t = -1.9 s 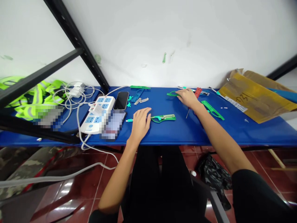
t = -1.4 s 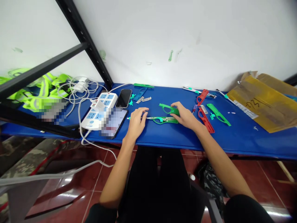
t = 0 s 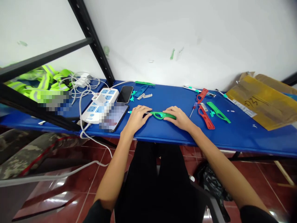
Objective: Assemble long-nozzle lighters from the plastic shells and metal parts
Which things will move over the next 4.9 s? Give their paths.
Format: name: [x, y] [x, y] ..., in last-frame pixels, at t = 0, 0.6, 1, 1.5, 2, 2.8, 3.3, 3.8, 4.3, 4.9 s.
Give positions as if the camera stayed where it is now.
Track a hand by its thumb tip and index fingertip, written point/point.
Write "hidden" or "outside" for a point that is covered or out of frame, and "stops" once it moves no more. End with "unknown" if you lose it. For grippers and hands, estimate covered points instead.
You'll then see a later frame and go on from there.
green long-nozzle lighter body: [154, 114] [153, 114] [153, 114] [158, 99] [167, 82] [150, 82] [157, 83] [163, 79] [172, 82] [160, 89]
green plastic shell half: [164, 115] [162, 116] [162, 116] [166, 105] [173, 92] [159, 99] [164, 96] [165, 97] [171, 99] [165, 98]
left hand: [151, 114]/[153, 112] [151, 113]/[151, 113] [151, 113]/[154, 114] [151, 108]/[151, 102] [174, 75]/[175, 81] [151, 69]/[154, 83] [160, 65]/[162, 80] [171, 67]/[167, 84] [175, 82]/[176, 90] [152, 68]/[158, 77]
right hand: [164, 119]/[160, 114] [164, 116]/[159, 112] [164, 118]/[160, 112] [167, 107]/[166, 106] [175, 87]/[173, 99] [157, 107]/[159, 106] [164, 102]/[160, 106] [166, 97]/[163, 105] [171, 91]/[168, 101] [161, 97]/[162, 106]

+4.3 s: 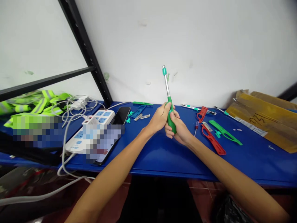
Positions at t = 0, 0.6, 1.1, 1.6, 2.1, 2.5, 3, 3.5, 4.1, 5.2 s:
green long-nozzle lighter body: [170, 102] [159, 109] [169, 103] [167, 108] [170, 108] [170, 107] [174, 105] [180, 102] [173, 106] hidden
green plastic shell half: [171, 120] [165, 118] [173, 113] [170, 123] [174, 121] [174, 119] [178, 116] [184, 113] [179, 114] hidden
left hand: [174, 101]/[176, 109] [149, 89]/[156, 96] [167, 98]/[175, 107] [169, 100]/[172, 106] [156, 101]/[159, 113] [160, 105]/[161, 116] [162, 109]/[161, 120] stops
right hand: [170, 111]/[168, 121] [160, 117]/[162, 126] [163, 115]/[167, 123] [164, 117]/[165, 121] [166, 114]/[170, 123] [166, 116]/[172, 122] [169, 113]/[175, 120] [174, 107]/[178, 116] [171, 113]/[175, 118] unknown

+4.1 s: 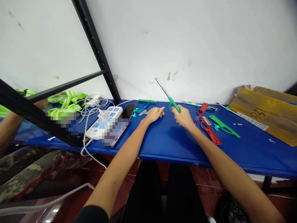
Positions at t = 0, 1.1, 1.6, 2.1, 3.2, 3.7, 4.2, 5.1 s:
green long-nozzle lighter body: [171, 101] hidden hidden hidden outside stops
green plastic shell half: [177, 108] hidden hidden hidden outside outside outside hidden
blue plastic shell half: [143, 108] [143, 108] [143, 108] hidden [146, 94] [167, 114] [167, 118] [167, 118]
red plastic shell half: [202, 110] [202, 110] [202, 110] [202, 110] [202, 110] [219, 105] [221, 112] [221, 115]
left hand: [164, 107]/[164, 116] [164, 107]/[164, 116] [165, 107]/[164, 116] [158, 100]/[159, 105] [148, 101]/[145, 93] [171, 113]/[163, 101] [154, 102]/[146, 96] [154, 108]/[159, 105]

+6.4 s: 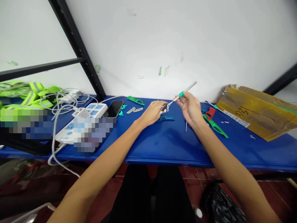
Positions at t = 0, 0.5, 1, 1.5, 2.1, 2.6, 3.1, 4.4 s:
metal nozzle with teal collar and wires: [185, 91] [201, 87] [191, 91] [180, 94] [182, 92] [181, 94] stops
metal nozzle with teal collar and wires: [164, 108] [151, 101] [153, 108] [152, 107] hidden hidden [155, 108] [155, 108]
left hand: [165, 107]/[168, 109] [157, 102]/[155, 105] [159, 105]/[158, 110] [158, 107]/[156, 108] [169, 106]/[168, 111] [170, 106]/[169, 109] [170, 106]/[171, 114] [170, 105]/[171, 109]
right hand: [184, 90]/[184, 94] [198, 86]/[198, 93] [189, 88]/[188, 92] [179, 94]/[179, 95] [179, 94]/[179, 94] [178, 94]/[178, 96] [178, 93]/[180, 98] [173, 97]/[177, 98]

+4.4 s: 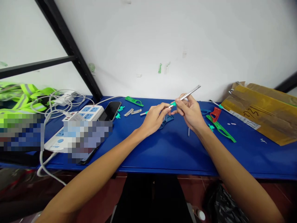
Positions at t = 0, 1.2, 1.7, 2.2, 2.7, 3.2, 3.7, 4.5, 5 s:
blue plastic shell half: [166, 121] [166, 121] [171, 135] [170, 136] [170, 136] [170, 136] [171, 135] [169, 130] [170, 130]
metal nozzle with teal collar and wires: [185, 97] [170, 92] [157, 102] [155, 119] [153, 114] [153, 117] [149, 118] [149, 121] [149, 124]
left hand: [170, 108]/[172, 112] [159, 97]/[158, 105] [154, 131]/[153, 124] [161, 123]/[160, 125] [159, 117]/[161, 112] [162, 117]/[166, 112] [159, 119]/[160, 119] [160, 124]/[160, 126] [158, 128]/[158, 127]
right hand: [174, 100]/[179, 100] [175, 98]/[175, 104] [169, 108]/[166, 107] [161, 120]/[158, 114] [167, 116]/[165, 116] [164, 119]/[163, 119] [170, 141]/[175, 132] [169, 126]/[168, 126] [168, 127]/[167, 127]

